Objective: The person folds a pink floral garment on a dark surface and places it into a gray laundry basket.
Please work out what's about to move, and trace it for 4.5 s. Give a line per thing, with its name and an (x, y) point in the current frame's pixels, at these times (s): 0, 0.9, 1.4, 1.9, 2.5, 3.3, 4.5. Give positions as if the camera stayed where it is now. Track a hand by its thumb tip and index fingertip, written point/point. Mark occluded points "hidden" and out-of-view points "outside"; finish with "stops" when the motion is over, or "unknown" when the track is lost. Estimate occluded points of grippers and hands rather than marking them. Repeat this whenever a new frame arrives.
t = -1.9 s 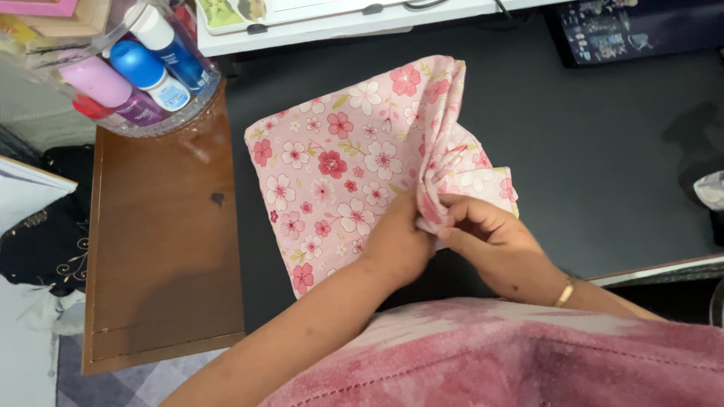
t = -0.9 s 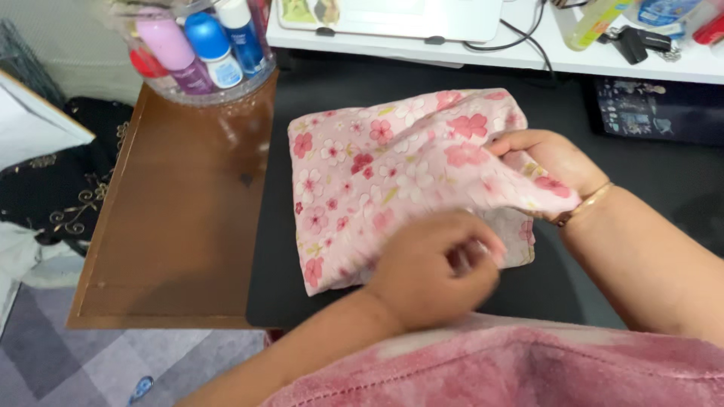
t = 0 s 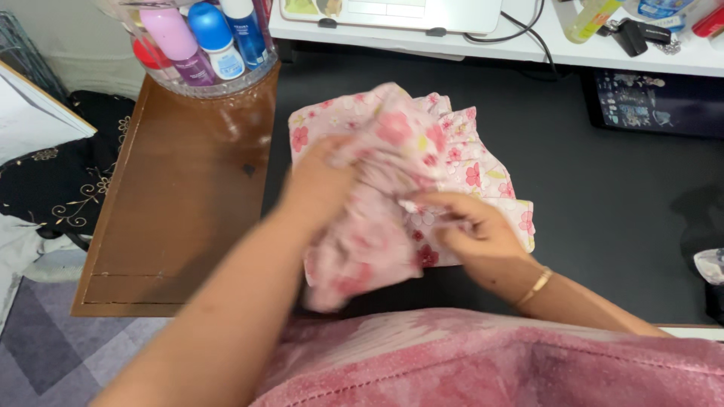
pink floral garment: (398, 190) (307, 187) (372, 185) (366, 195) (361, 217) (375, 228) (391, 254)
left hand: (351, 169)/(350, 144) (138, 231)/(123, 207) (214, 215)/(172, 165) (248, 262)/(240, 212) (172, 344)/(173, 323) (182, 365)/(186, 351) outside
right hand: (439, 238)/(418, 204) (500, 195)/(513, 197) (547, 237)/(579, 188) (479, 246)/(469, 204) (582, 306)/(557, 284) (615, 306)/(605, 287) (578, 364)/(572, 368)

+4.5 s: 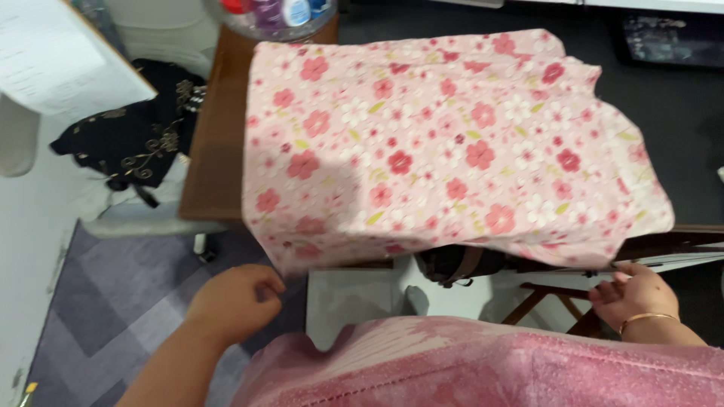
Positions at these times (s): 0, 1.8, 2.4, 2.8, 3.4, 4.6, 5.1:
pink floral garment: (447, 153) (407, 45) (412, 60) (389, 87) (431, 44) (442, 98) (472, 92)
left hand: (276, 298)/(279, 288) outside (269, 31)/outside (250, 53)/(218, 50) outside (293, 188)/(288, 189) (370, 220)/(372, 207)
right hand: (624, 264)/(617, 270) (438, 17)/outside (512, 8)/outside (509, 69)/(548, 57) outside (582, 193)/(638, 159) (412, 247)/(416, 162)

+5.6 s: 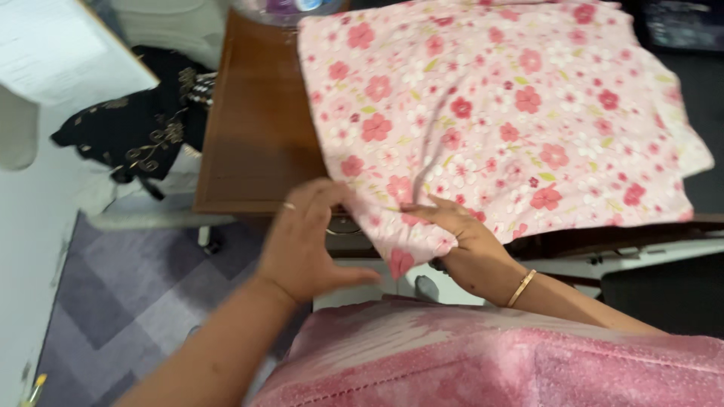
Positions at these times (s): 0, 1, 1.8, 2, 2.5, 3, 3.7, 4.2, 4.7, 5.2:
pink floral garment: (498, 122) (453, 174) (490, 186) (430, 150) (414, 143) (444, 146) (426, 124) (424, 141) (426, 150) (420, 145)
left hand: (370, 256)/(346, 197) (232, 225)/(254, 209) (355, 71)/(349, 53) outside outside (324, 142)/(287, 145) (318, 163)/(292, 177) (295, 209)/(274, 221) (277, 213)/(248, 219) (285, 32)/(274, 45)
right hand: (421, 249)/(401, 219) (525, 263)/(513, 259) outside/(702, 187) (666, 117)/(637, 118) (617, 101)/(615, 112) (557, 230)/(609, 230) (594, 87)/(604, 94) (594, 195)/(604, 208) (606, 186)/(609, 161) (435, 189)/(433, 134)

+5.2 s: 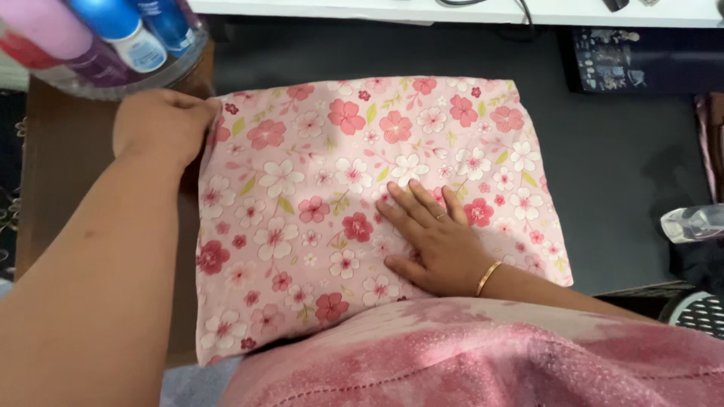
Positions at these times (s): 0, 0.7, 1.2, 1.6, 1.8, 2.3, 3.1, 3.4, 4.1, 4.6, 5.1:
pink floral garment: (373, 203) (364, 208) (366, 207) (363, 208) (363, 208) (361, 210) (353, 210) (353, 213) (350, 213) (350, 215) (362, 202)
left hand: (212, 106)/(202, 117) (185, 93)/(185, 107) (176, 84)/(172, 75) (138, 89)/(134, 80) (158, 81)/(142, 95) (147, 83)/(157, 98) (140, 69)/(149, 103) (178, 83)/(172, 115) (157, 75)/(153, 96) (157, 79)/(141, 96) (197, 196)/(170, 219)
right hand: (390, 263)/(383, 204) (387, 267)/(379, 208) (387, 270)/(379, 210) (386, 270)/(379, 211) (386, 271)/(379, 212) (386, 271)/(380, 213) (410, 153)/(412, 97) (411, 153)/(413, 98) (409, 154)/(410, 98) (410, 157)/(411, 100) (415, 154)/(419, 102)

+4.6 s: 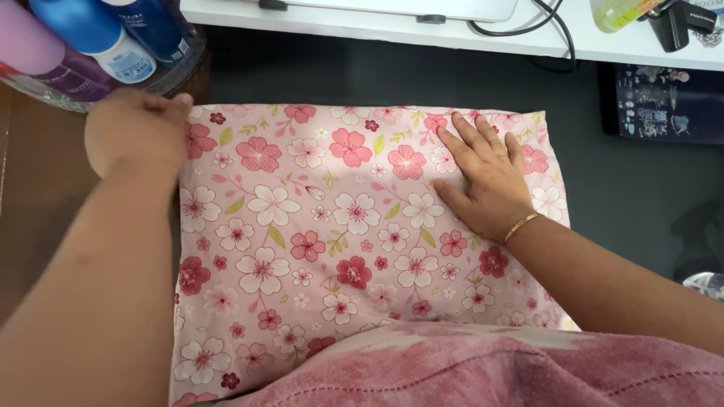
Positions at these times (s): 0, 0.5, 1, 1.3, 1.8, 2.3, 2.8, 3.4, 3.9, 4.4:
pink floral garment: (371, 242) (384, 231) (398, 238) (391, 231) (404, 219) (404, 219) (401, 240) (420, 220) (421, 215) (439, 225)
left hand: (189, 102)/(171, 117) (223, 222)/(193, 241) (217, 272)/(202, 288) (224, 272)/(199, 275) (410, 290)/(395, 224) (309, 260)/(273, 196) (367, 151)/(358, 93) (355, 148)/(328, 156) (358, 137)/(355, 148) (379, 145)/(377, 155)
right hand: (435, 188)/(440, 132) (441, 186)/(447, 134) (465, 290)/(478, 236) (540, 263)/(567, 216) (451, 304)/(462, 238) (535, 292)/(559, 240) (487, 347)/(474, 306) (587, 226)/(608, 193) (517, 260)/(490, 251) (554, 268)/(529, 249)

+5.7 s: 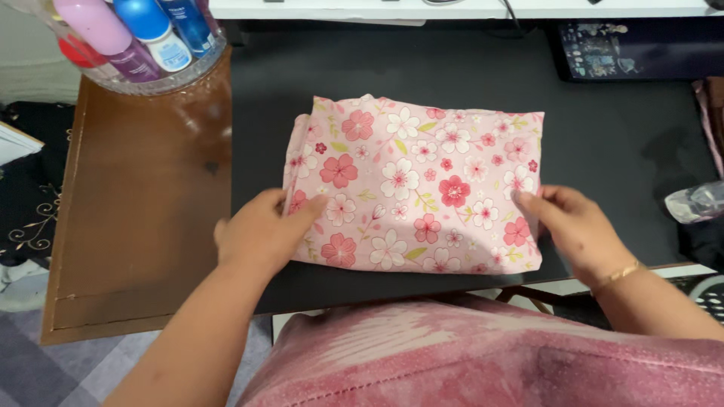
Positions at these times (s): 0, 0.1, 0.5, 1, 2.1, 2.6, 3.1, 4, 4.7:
pink floral garment: (413, 187) (409, 184) (406, 176) (399, 168) (375, 147) (386, 143) (382, 137) (382, 137) (387, 149)
left hand: (321, 205)/(293, 205) (327, 193)/(295, 193) (307, 176)/(288, 172) (402, 188)/(452, 120) (280, 50)/(275, 71) (292, 40)/(274, 33) (415, 193)/(395, 116) (359, 209)/(342, 155) (313, 163)/(266, 128)
right hand: (523, 200)/(520, 204) (511, 188)/(506, 187) (516, 190)/(510, 180) (506, 210)/(499, 211) (486, 101)/(484, 105) (497, 84)/(522, 71) (403, 207)/(429, 127) (410, 207)/(439, 136) (470, 157)/(472, 159)

